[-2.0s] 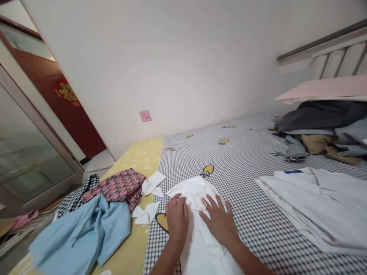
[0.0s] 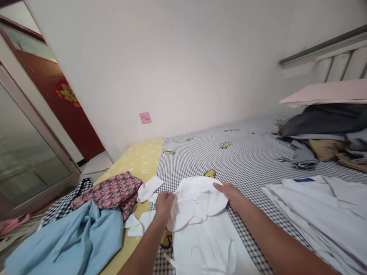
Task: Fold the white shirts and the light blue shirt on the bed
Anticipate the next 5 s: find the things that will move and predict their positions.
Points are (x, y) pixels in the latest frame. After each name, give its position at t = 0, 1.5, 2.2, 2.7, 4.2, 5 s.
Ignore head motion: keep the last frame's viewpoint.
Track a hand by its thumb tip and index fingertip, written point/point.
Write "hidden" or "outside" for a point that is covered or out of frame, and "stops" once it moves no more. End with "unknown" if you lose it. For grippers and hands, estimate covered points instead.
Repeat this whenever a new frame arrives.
white blouse with round collar and ties: (204, 228) (218, 272) outside (213, 259) outside outside
left hand: (175, 195)/(174, 197) (181, 231)/(183, 236) (174, 254)/(184, 238) (185, 216)/(182, 215) outside (178, 232)/(168, 222)
right hand: (211, 184)/(210, 185) (243, 205)/(239, 195) (228, 224)/(229, 226) (240, 205)/(229, 190) outside (229, 236)/(227, 223)

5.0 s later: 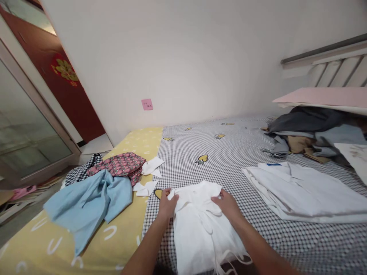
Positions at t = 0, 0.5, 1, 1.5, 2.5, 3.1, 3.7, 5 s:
white blouse with round collar and ties: (203, 225) (205, 221) (199, 225) (197, 223) (200, 227) (200, 228) (202, 226) (199, 219)
left hand: (175, 192)/(167, 187) (203, 238)/(206, 218) (186, 222)/(190, 219) (170, 194)/(165, 199) (178, 208)/(168, 198) (168, 207)/(170, 196) (169, 206)/(175, 191) (192, 215)/(190, 200)
right hand: (212, 197)/(211, 190) (227, 198)/(230, 184) (197, 210)/(196, 196) (196, 211)/(196, 197) (197, 210)/(199, 194) (197, 211)/(198, 197) (202, 214)/(194, 209) (203, 200)/(201, 188)

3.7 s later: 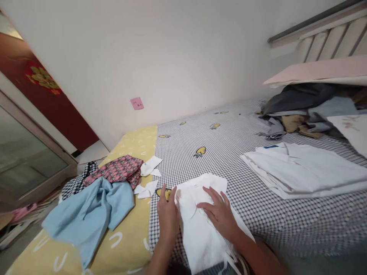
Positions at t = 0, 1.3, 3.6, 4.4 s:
white blouse with round collar and ties: (208, 219) (204, 212) (206, 220) (207, 216)
left hand: (172, 205)/(177, 189) (196, 210)/(193, 195) (167, 226)/(164, 221) (176, 196)/(180, 189)
right hand: (206, 208)/(197, 204) (206, 193)/(203, 182) (246, 202)/(243, 196) (217, 179)/(217, 180)

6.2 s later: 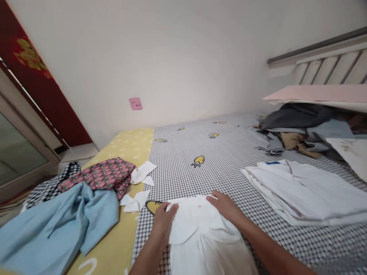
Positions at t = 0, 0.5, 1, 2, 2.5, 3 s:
white blouse with round collar and ties: (205, 238) (206, 242) (201, 246) (204, 256) (208, 254) (211, 260)
left hand: (178, 202)/(175, 208) (176, 204)/(171, 202) (155, 203)/(154, 195) outside/(154, 261) outside/(172, 267) outside
right hand: (208, 196)/(211, 202) (216, 190)/(214, 179) (199, 224)/(195, 208) outside/(224, 252) outside/(256, 269) outside

